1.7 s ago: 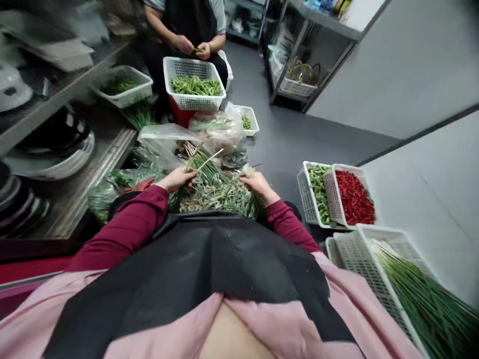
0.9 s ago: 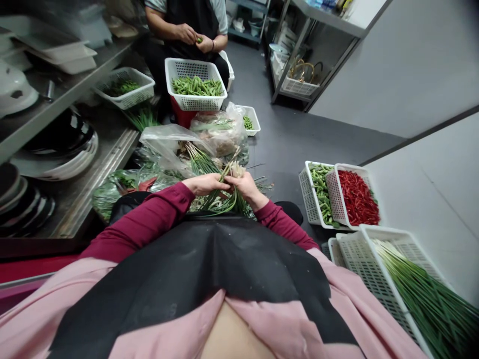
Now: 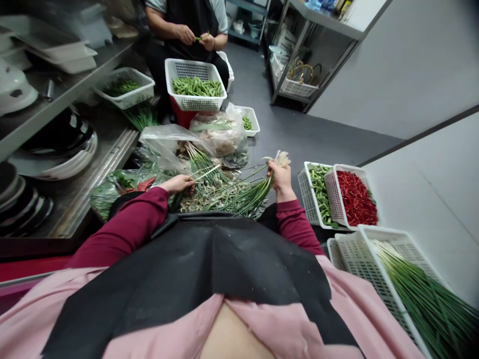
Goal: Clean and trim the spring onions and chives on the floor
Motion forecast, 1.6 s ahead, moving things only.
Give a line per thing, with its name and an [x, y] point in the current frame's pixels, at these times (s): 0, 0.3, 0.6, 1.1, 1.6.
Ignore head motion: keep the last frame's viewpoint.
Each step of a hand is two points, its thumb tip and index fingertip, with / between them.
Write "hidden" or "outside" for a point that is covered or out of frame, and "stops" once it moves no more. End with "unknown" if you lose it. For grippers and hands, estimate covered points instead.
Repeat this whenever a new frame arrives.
bunch of peeled spring onions: [263, 186] [254, 187] [243, 189] [239, 193] [253, 188]
loose spring onion stalk: [196, 179] [211, 177] [214, 181] [222, 182] [221, 181]
left hand: [204, 184]/[196, 187] [216, 180]/[212, 185] [229, 182]/[230, 184] [232, 187]/[233, 187] [216, 190]/[211, 193]

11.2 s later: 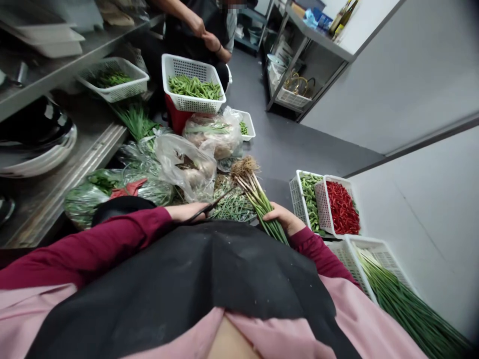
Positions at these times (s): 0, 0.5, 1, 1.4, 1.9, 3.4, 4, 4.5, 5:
large bunch of unpeeled spring onions: [260, 202] [252, 206] [243, 205] [249, 206] [245, 208] [239, 208] [319, 163] [254, 174] [223, 184]
black scissors: [206, 209] [202, 205] [198, 201] [198, 208] [202, 196] [199, 194] hidden hidden [102, 208]
right hand: [265, 220]/[259, 212] [259, 228]/[246, 217] [252, 232]/[238, 220] [256, 228]/[244, 219] [257, 235]/[244, 225] [250, 234]/[235, 227] [311, 161]/[318, 150] [241, 176]/[246, 173] [221, 187]/[227, 178]

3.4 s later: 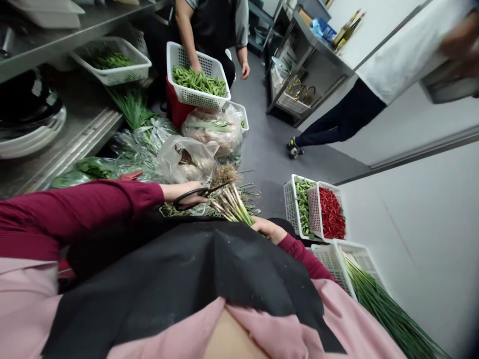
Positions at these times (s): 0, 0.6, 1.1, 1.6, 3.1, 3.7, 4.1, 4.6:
large bunch of unpeeled spring onions: [239, 208] [322, 172] [256, 176] [225, 184] [221, 173] [215, 174] stops
black scissors: [201, 192] hidden hidden [92, 201] stops
small bunch of peeled spring onions: hidden hidden hidden hidden [238, 179] [250, 170] [237, 185] [234, 182]
right hand: [248, 234]/[234, 226] [315, 169]/[322, 159] [243, 177]/[247, 174] [223, 186]/[229, 178] [237, 175]/[240, 180] [267, 160]/[269, 164] [231, 183]/[235, 183] [226, 172]/[226, 175]

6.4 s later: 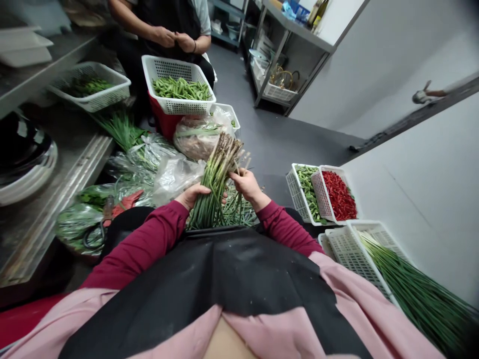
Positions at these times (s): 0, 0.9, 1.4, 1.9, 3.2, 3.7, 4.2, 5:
large bunch of unpeeled spring onions: [215, 179] [215, 178] [206, 177] [207, 177] [205, 178] [208, 178] [211, 179] [206, 178]
small bunch of peeled spring onions: [239, 186] [253, 182] [248, 186] [259, 168] [244, 179] [238, 183] [242, 185] [253, 185]
left hand: [209, 191]/[225, 186] [214, 188]/[225, 185] [205, 187]/[219, 183] [204, 186]/[219, 185] [204, 186]/[220, 183] [210, 190]/[219, 185] [210, 191]/[216, 188] [211, 188]/[209, 184]
right hand: [226, 173]/[230, 176] [251, 172]/[250, 173] [237, 185]/[239, 179] [259, 151]/[254, 155] [234, 172]/[236, 171] [230, 186]/[226, 185] [238, 183]/[240, 181] [250, 165]/[252, 172]

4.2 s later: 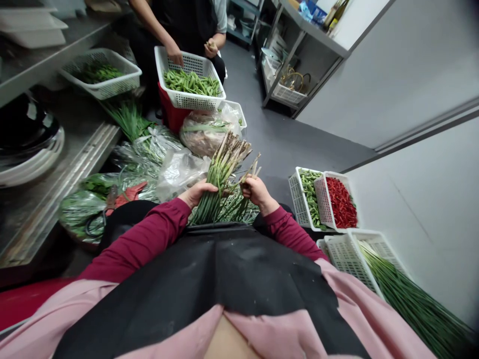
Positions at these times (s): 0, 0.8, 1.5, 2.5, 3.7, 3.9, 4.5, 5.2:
small bunch of peeled spring onions: [248, 185] [259, 186] [256, 186] [244, 186] [260, 190] [262, 190] [253, 183] [241, 189]
right hand: [244, 183]/[246, 181] [258, 166]/[259, 173] [240, 178]/[242, 183] [234, 173]/[235, 179] unknown

